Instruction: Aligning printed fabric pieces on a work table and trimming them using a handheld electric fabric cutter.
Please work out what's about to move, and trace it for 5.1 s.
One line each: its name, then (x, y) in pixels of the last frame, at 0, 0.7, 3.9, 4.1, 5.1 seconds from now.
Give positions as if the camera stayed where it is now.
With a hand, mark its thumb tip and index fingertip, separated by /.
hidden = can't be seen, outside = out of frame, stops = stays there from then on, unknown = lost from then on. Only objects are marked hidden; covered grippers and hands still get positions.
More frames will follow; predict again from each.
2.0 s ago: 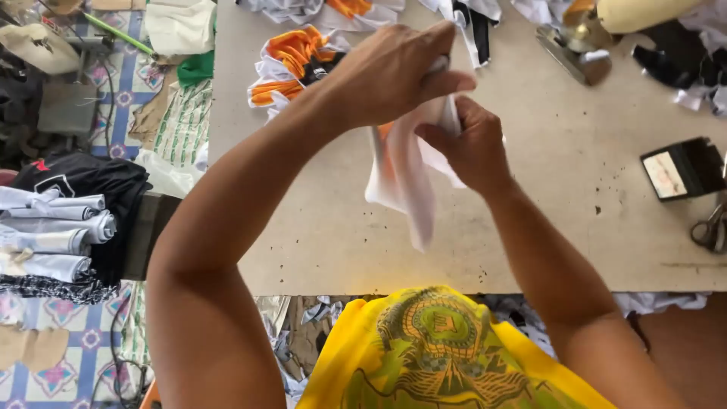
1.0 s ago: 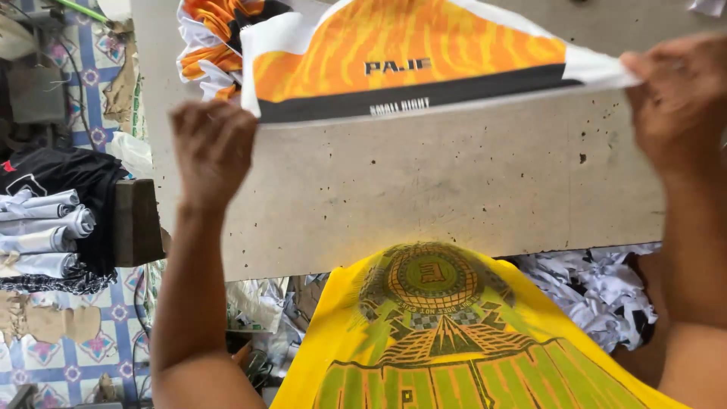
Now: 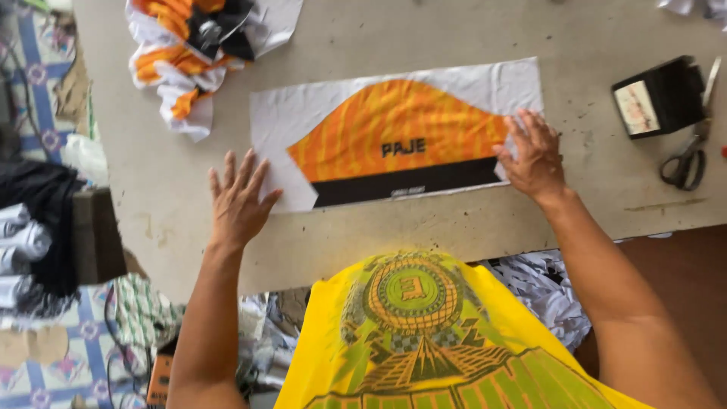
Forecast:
orange and white sleeve fabric printed PAJE: (398, 136) (383, 141) (386, 202) stops
orange and white sleeve fabric marked SMALL LEFT: hidden hidden (394, 97) (378, 124) (378, 141)
left hand: (280, 189)/(265, 163) (277, 207)/(256, 169) (180, 151)/(172, 153) (243, 189)/(241, 188) (248, 202)/(249, 205)
right hand: (495, 148)/(507, 121) (487, 163)/(503, 129) (605, 107)/(601, 106) (524, 156)/(515, 148) (508, 161)/(517, 154)

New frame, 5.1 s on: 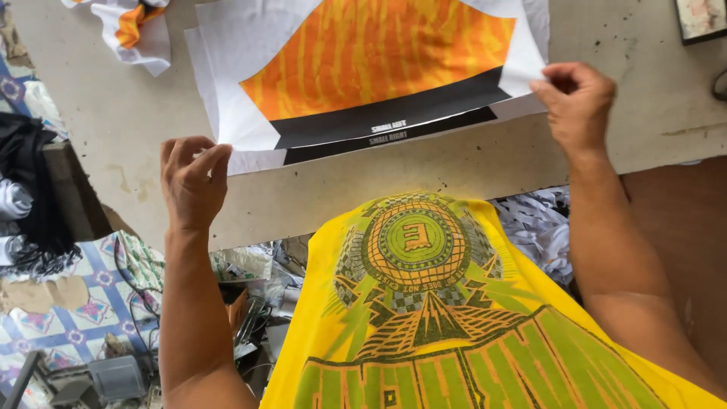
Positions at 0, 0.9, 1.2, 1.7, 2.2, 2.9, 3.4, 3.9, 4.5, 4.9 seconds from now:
orange and white sleeve fabric marked SMALL LEFT: (375, 62) (379, 72) (374, 75) (371, 75) (370, 79) (371, 79) (372, 79) (374, 80) (370, 82) (363, 73)
left hand: (227, 147)/(229, 150) (241, 159)/(244, 161) (235, 156)/(238, 161) (232, 162)/(235, 163) (230, 163)/(231, 161) (232, 171)/(234, 171) (237, 170)/(244, 174) (234, 174)/(243, 173) (256, 177)/(256, 176) (259, 180)/(261, 174)
right hand: (531, 81)/(543, 71) (515, 105)/(522, 101) (510, 107)/(517, 101) (514, 108)/(521, 102) (515, 107)/(520, 104) (517, 105)/(522, 101) (518, 106)/(524, 99) (519, 110)/(524, 98) (481, 87)/(486, 78) (256, 52)/(257, 49)

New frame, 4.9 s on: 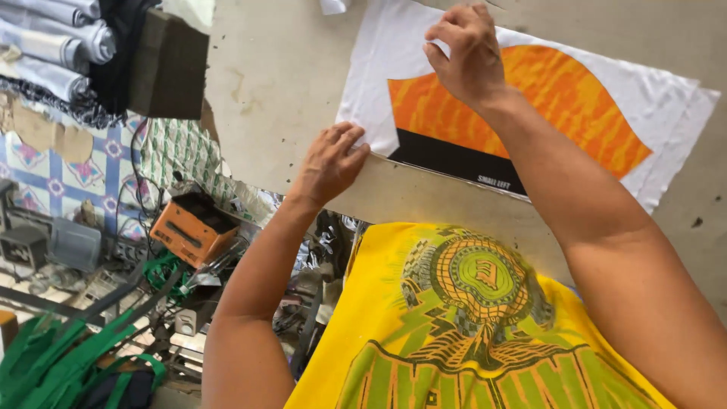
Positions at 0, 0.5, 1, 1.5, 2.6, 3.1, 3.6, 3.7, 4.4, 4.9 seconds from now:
orange and white sleeve fabric marked SMALL LEFT: (523, 114) (441, 100) (478, 100) (539, 115) (549, 174) stops
orange and white sleeve fabric printed DAHANG: hidden hidden hidden hidden outside outside (573, 57) (634, 223) (655, 166) (558, 104)
left hand: (359, 150)/(366, 146) (360, 150)/(363, 150) (378, 140)/(384, 127) (391, 105)/(399, 93) outside outside outside (660, 103)/(674, 141) (456, 130)/(454, 107) (368, 20)/(365, 14)
right hand: (430, 40)/(432, 39) (414, 41)/(425, 42) unknown

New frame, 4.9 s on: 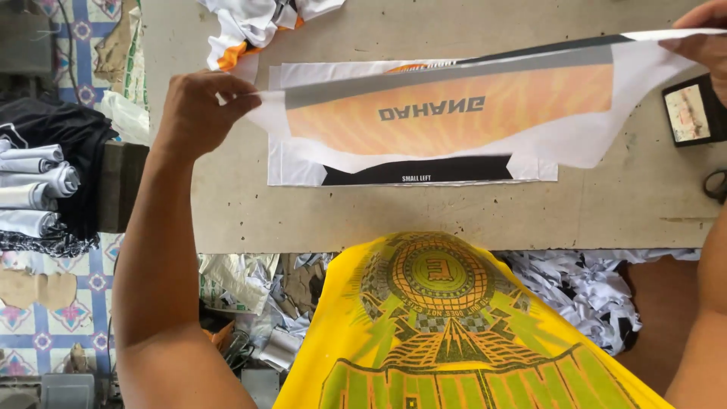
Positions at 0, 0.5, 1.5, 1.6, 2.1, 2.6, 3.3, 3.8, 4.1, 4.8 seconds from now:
orange and white sleeve fabric printed DAHANG: (437, 111) (451, 82) (421, 122) (418, 126) (415, 129) (415, 133) (420, 136) (419, 137) (415, 136) (422, 129)
left hand: (258, 97)/(255, 94) (255, 109)/(251, 107) (285, 157)/(287, 162) (283, 165)/(289, 170) (286, 167)/(291, 169) (291, 173)/(295, 177) (286, 183)/(296, 183) (291, 188)/(299, 185) (285, 189)/(297, 186) (315, 158)/(303, 144)
right hand: (660, 35)/(673, 30) (680, 101)/(672, 97) (566, 149)/(568, 142) (560, 159)/(562, 152) (554, 163)/(558, 157) (547, 173)/(552, 169) (549, 177)/(552, 172) (552, 175)/(555, 170) (548, 176)/(551, 171) (534, 171)/(546, 149)

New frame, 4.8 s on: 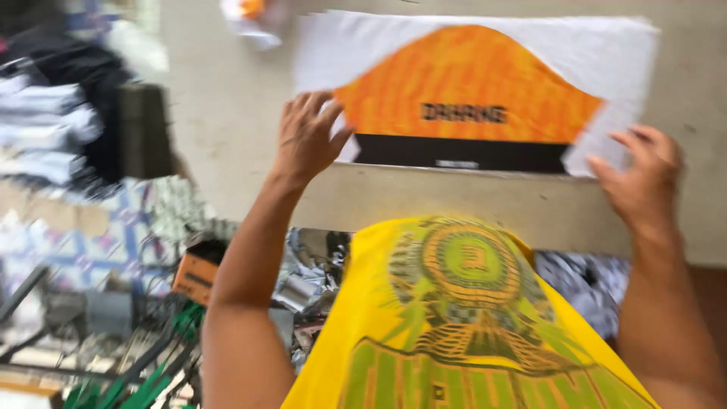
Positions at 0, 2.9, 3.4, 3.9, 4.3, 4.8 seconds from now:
orange and white sleeve fabric printed DAHANG: (468, 99) (454, 161) (454, 161) (454, 161) (454, 161) hidden
orange and white sleeve fabric marked SMALL LEFT: (256, 17) outside (458, 69) (449, 84) (441, 98) (437, 99)
left hand: (347, 124)/(336, 108) (261, 15)/(272, 16) (301, 104)/(310, 112) (280, 112)/(293, 115) (290, 132)/(301, 135) (288, 132)/(297, 136)
right hand: (587, 160)/(608, 137) outside (599, 120)/(606, 125) (609, 145)/(625, 147) (580, 164)/(594, 167) (574, 168)/(586, 170)

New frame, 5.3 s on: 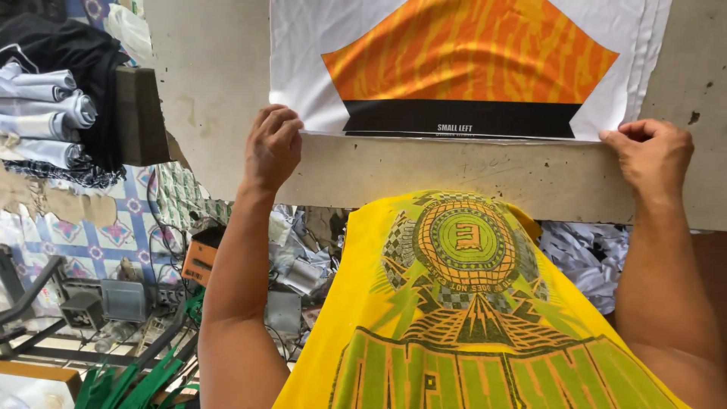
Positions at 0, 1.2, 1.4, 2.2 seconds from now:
left hand: (292, 124)/(300, 124) (299, 125)/(311, 124) (299, 124)/(310, 124) (293, 112)/(306, 102)
right hand: (603, 131)/(618, 136) (616, 126)/(630, 128) (609, 132)/(621, 136) (606, 139)/(624, 132)

